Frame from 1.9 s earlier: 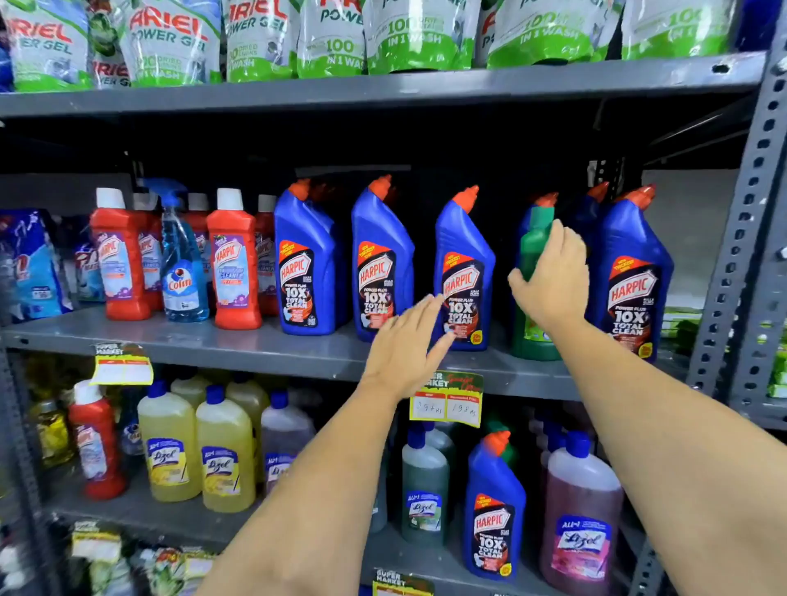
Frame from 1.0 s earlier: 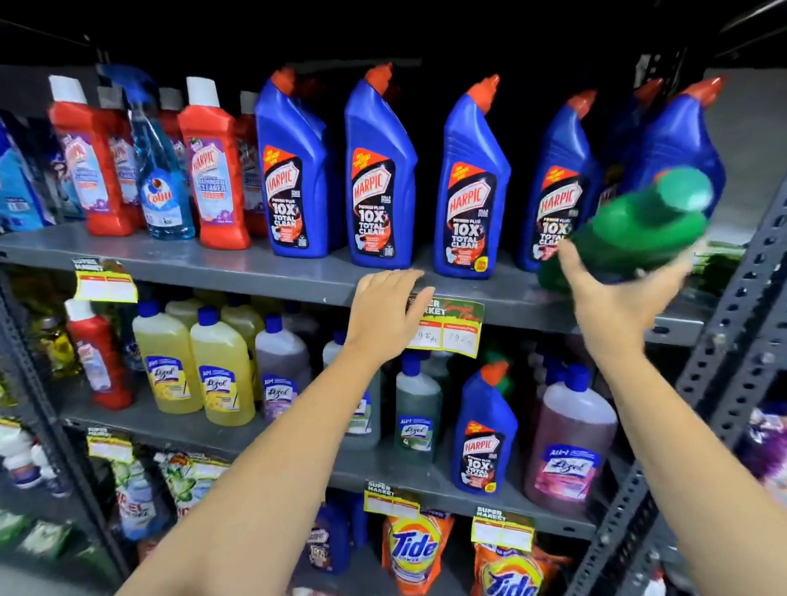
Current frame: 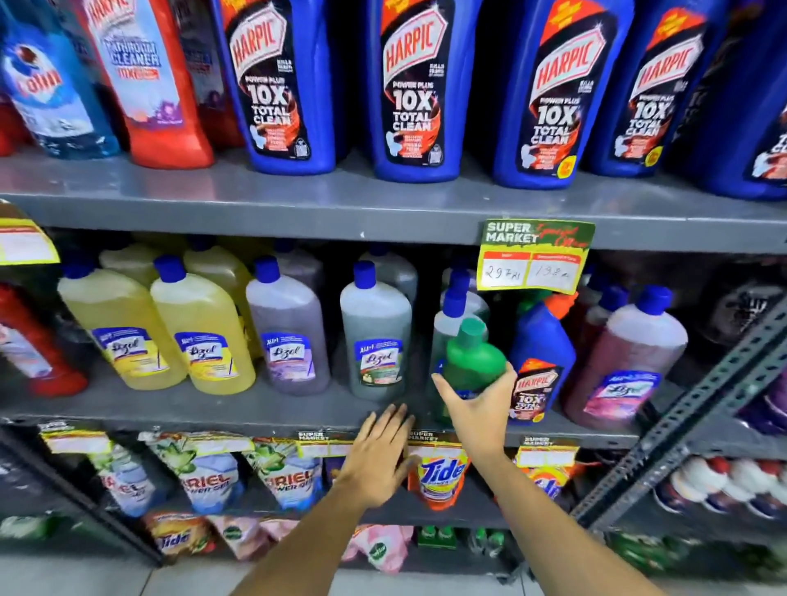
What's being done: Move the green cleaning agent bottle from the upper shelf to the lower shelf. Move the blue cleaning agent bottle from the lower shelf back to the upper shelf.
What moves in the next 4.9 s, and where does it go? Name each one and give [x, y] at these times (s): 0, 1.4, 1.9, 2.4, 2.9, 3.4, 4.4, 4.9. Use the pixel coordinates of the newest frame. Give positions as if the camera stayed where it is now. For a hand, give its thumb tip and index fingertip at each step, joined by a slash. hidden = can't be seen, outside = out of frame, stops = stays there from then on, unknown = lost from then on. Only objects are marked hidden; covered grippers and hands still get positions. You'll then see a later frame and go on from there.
blue Harpic toilet cleaner bottle: [539, 362] [546, 368] outside [762, 38] [729, 40] [693, 53] [682, 69] [682, 69]
left hand: [418, 450]/[410, 409] [407, 443]/[414, 409] [494, 203]/[489, 139] [494, 214]/[469, 205] [490, 216]/[470, 203] [494, 214]/[469, 204] [475, 255]/[469, 200] [424, 448]/[413, 404]
right hand: [433, 378]/[484, 357] [496, 389]/[559, 363] [670, 275]/outside [649, 103]/outside [602, 159]/outside [598, 157]/[731, 86] [696, 163]/[784, 137] [450, 404]/[492, 371]

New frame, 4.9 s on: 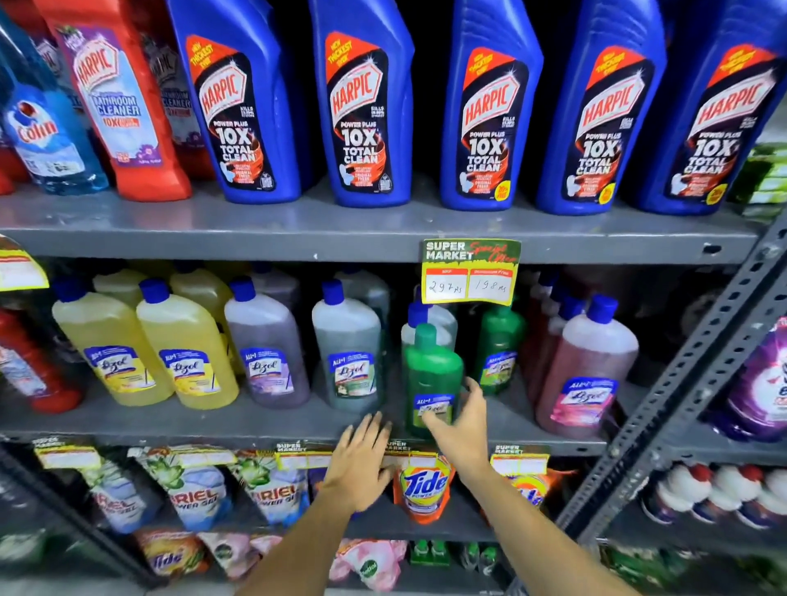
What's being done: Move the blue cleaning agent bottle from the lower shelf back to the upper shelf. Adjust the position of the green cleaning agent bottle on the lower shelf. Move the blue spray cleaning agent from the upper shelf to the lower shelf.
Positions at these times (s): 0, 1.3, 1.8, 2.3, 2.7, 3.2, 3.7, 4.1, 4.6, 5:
green Lizol bottle: [433, 382] [511, 372] stops
blue Colin spray bottle: [34, 108] [34, 108] [34, 108] [34, 108] [34, 108] [34, 108] [34, 108] [22, 84] [64, 89] [41, 77]
left hand: [396, 458]/[387, 415] [396, 460]/[388, 418] [399, 460]/[389, 418] [384, 451]/[367, 409] [223, 388]/[188, 340] outside outside outside outside outside
right hand: [418, 414]/[461, 381] [475, 401]/[522, 383] [473, 400]/[520, 382] [458, 433]/[497, 403] [271, 355]/[268, 307] [5, 213]/[5, 154] outside outside/[0, 41] [12, 133]/[69, 98] [5, 144]/[46, 102]

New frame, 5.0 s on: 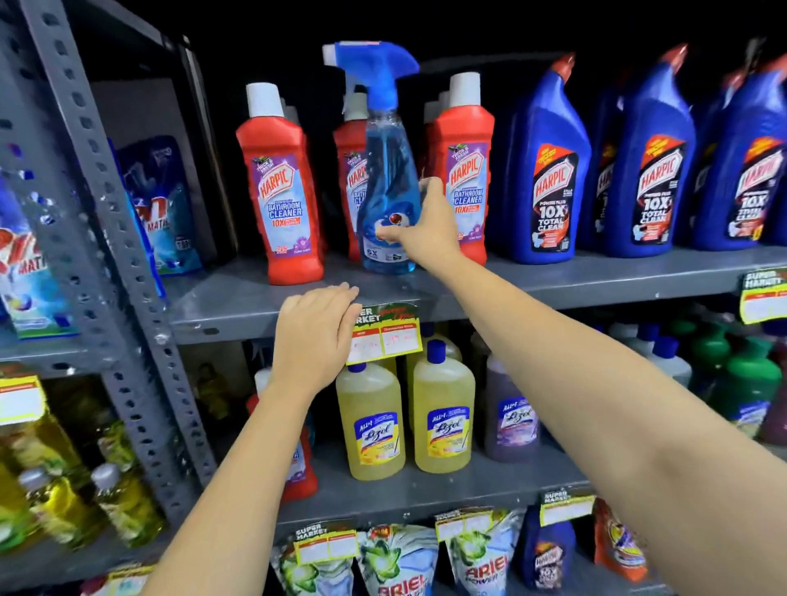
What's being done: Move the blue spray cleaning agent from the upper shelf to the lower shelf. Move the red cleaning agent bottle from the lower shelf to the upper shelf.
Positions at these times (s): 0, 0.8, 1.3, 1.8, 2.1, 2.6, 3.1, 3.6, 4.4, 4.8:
blue Colin spray bottle: [387, 182] [407, 421] [373, 430] [361, 432] [327, 453] stops
red Harpic bathroom cleaner bottle: [295, 457] [295, 457] [295, 457] [295, 457] [295, 457] [283, 440] [288, 446] [360, 381] [370, 194] [370, 188]
left hand: [354, 306]/[353, 295] [353, 507]/[345, 477] [352, 532]/[348, 492] [349, 535]/[344, 494] [275, 434]/[277, 403] [276, 324]/[269, 303] stops
right hand: [379, 234]/[414, 199] [412, 478]/[424, 425] [384, 478]/[397, 437] [381, 473]/[411, 427] [352, 466]/[358, 454] [272, 453]/[300, 412] [283, 458]/[298, 436] [356, 406]/[366, 377] [363, 196]/[376, 179] [348, 263]/[410, 181]

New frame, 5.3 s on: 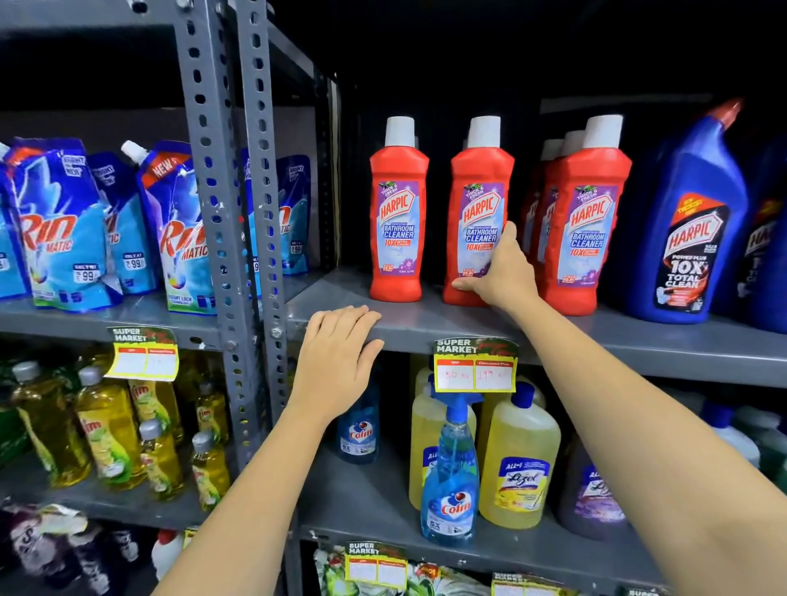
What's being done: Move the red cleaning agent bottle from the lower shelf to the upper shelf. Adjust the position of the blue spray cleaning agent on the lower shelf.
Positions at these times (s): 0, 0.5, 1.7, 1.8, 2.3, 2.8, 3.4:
blue Colin spray bottle: [451, 477] [451, 477] [451, 471] [450, 471] [403, 463] [358, 440] [352, 436]
left hand: [374, 338]/[372, 319] [374, 338]/[372, 318] [371, 568]/[361, 517] [375, 574]/[360, 517] [378, 579]/[361, 519] [373, 576]/[359, 518] [371, 580]/[358, 523]
right hand: [449, 286]/[493, 245] [451, 284]/[494, 241] [445, 500]/[470, 465] [443, 510]/[467, 475] [393, 503]/[418, 467] [354, 479]/[376, 452] [346, 477]/[364, 444]

